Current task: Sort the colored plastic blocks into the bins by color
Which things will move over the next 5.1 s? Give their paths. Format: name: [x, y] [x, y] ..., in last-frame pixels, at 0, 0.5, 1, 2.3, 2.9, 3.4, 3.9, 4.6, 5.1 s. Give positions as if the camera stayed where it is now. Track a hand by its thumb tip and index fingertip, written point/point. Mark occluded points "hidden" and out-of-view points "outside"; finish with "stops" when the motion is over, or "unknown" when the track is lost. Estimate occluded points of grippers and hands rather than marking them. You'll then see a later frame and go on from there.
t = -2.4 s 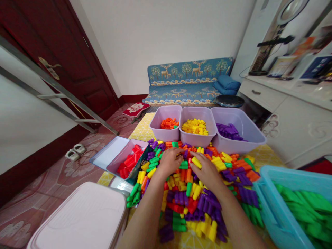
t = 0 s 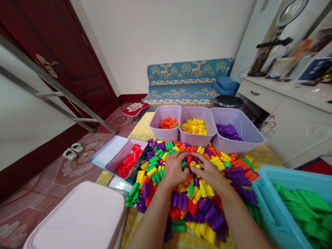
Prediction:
red plastic block: hidden [185, 151] [185, 156] [202, 149] [189, 159] [188, 159] [137, 144] hidden hidden
left hand: [187, 169]/[191, 154] [185, 156]/[187, 152] [186, 157]/[189, 158] [187, 158]/[190, 161] [188, 160]/[189, 160] [190, 161]/[190, 160] [139, 145]/[141, 146] [188, 163]/[181, 148] [188, 166]/[187, 149]
right hand: [192, 167]/[190, 153] [190, 161]/[188, 155] [189, 162]/[191, 160] [202, 153]/[203, 147] [192, 163]/[190, 159] [190, 162]/[190, 158] [196, 157]/[196, 152] [194, 163]/[195, 149] [193, 166]/[193, 149]

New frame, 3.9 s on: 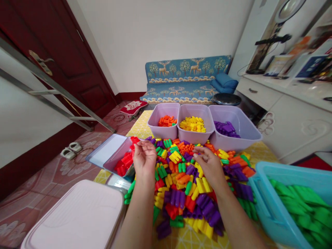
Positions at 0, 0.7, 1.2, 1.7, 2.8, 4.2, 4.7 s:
left hand: [137, 143]/[139, 144] [186, 160]/[179, 145] [186, 163]/[185, 147] [189, 160]/[189, 148] [187, 160]/[184, 153] [171, 137]/[171, 133] [175, 155]/[182, 148]
right hand: [195, 154]/[195, 149] [193, 160]/[193, 147] [191, 163]/[192, 147] unknown

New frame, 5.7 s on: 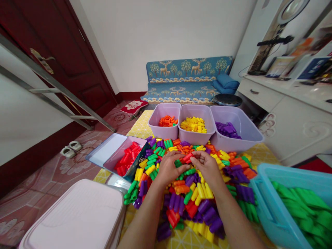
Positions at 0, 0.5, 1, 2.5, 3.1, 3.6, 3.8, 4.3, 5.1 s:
red plastic block: [187, 158] [161, 143] [140, 147] hidden hidden hidden hidden hidden hidden
yellow plastic block: hidden hidden hidden hidden hidden [181, 156] [178, 153] [175, 154] [176, 162]
left hand: [189, 166]/[187, 157] [161, 146]/[164, 145] [140, 147]/[146, 144] [168, 128]/[164, 122] [179, 160]/[175, 152] [185, 170]/[188, 149] [183, 167]/[187, 147] [186, 162]/[184, 151] [186, 161]/[186, 163]
right hand: [191, 157]/[192, 155] [191, 155]/[190, 153] [192, 155]/[191, 153] [191, 158]/[190, 152] [197, 159]/[196, 153] [188, 167]/[187, 152] [188, 167]/[186, 151] [188, 164]/[186, 150] [190, 159]/[189, 153]

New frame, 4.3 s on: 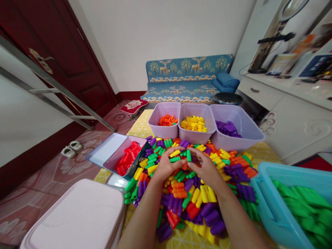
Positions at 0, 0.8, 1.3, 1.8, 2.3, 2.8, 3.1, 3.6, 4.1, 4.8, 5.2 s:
yellow plastic block: [175, 154] [177, 161] [175, 155] hidden hidden hidden hidden hidden hidden hidden hidden
purple plastic block: hidden hidden hidden hidden hidden hidden [191, 163] [193, 162] [189, 159] [206, 148] hidden
left hand: [186, 161]/[184, 150] [187, 160]/[186, 162] [181, 156]/[183, 150] [179, 153]/[182, 158] [183, 160]/[184, 165] [177, 163]/[189, 158] [182, 165]/[190, 159] [189, 165]/[191, 161] [186, 163]/[188, 157] [182, 155]/[182, 154] [184, 156]/[182, 161]
right hand: [188, 163]/[186, 149] [190, 158]/[189, 152] [206, 156]/[206, 150] [203, 155]/[201, 149] [198, 160]/[195, 157] [196, 165]/[188, 158] [193, 165]/[187, 158] [191, 163]/[189, 160] [191, 161]/[190, 156] [204, 151]/[203, 148] [189, 158]/[188, 156]

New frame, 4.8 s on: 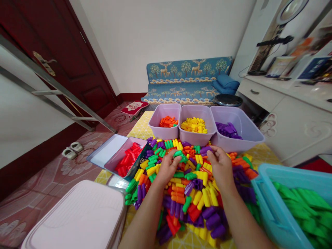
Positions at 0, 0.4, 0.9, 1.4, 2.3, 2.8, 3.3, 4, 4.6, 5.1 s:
green plastic block: [180, 156] [183, 157] [207, 144] hidden hidden hidden hidden hidden hidden hidden
green plastic block: hidden hidden hidden hidden hidden hidden hidden [186, 156] [330, 168] hidden
left hand: [182, 156]/[183, 155] [184, 157]/[183, 163] [180, 154]/[183, 162] [183, 156]/[185, 161] [181, 159]/[180, 152] [185, 158]/[180, 145] [177, 152]/[179, 149] [186, 160]/[184, 157] [190, 164]/[191, 163] [181, 181]/[187, 168]
right hand: [204, 152]/[203, 149] [190, 160]/[189, 157] [210, 149]/[210, 148] [280, 162]/[272, 146] [194, 160]/[196, 153] [188, 164]/[189, 146] [190, 160]/[189, 149] [187, 161]/[186, 153] [329, 171]/[306, 156] [209, 159]/[207, 154]

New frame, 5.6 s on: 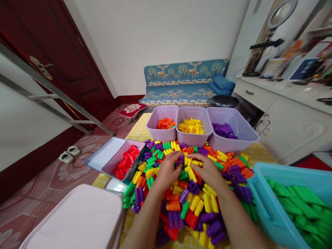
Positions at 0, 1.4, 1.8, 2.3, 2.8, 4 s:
joined yellow and green blocks: hidden [188, 134] [184, 120] stops
left hand: [181, 167]/[185, 153] [177, 157]/[178, 156] [178, 158]/[179, 156] [187, 166]/[188, 159] [187, 167]/[188, 161] [189, 137]/[190, 132]
right hand: [193, 165]/[186, 156] [202, 153]/[203, 143] [199, 159]/[198, 156] [194, 169]/[188, 161] [194, 179]/[191, 171] [192, 126]/[190, 122]

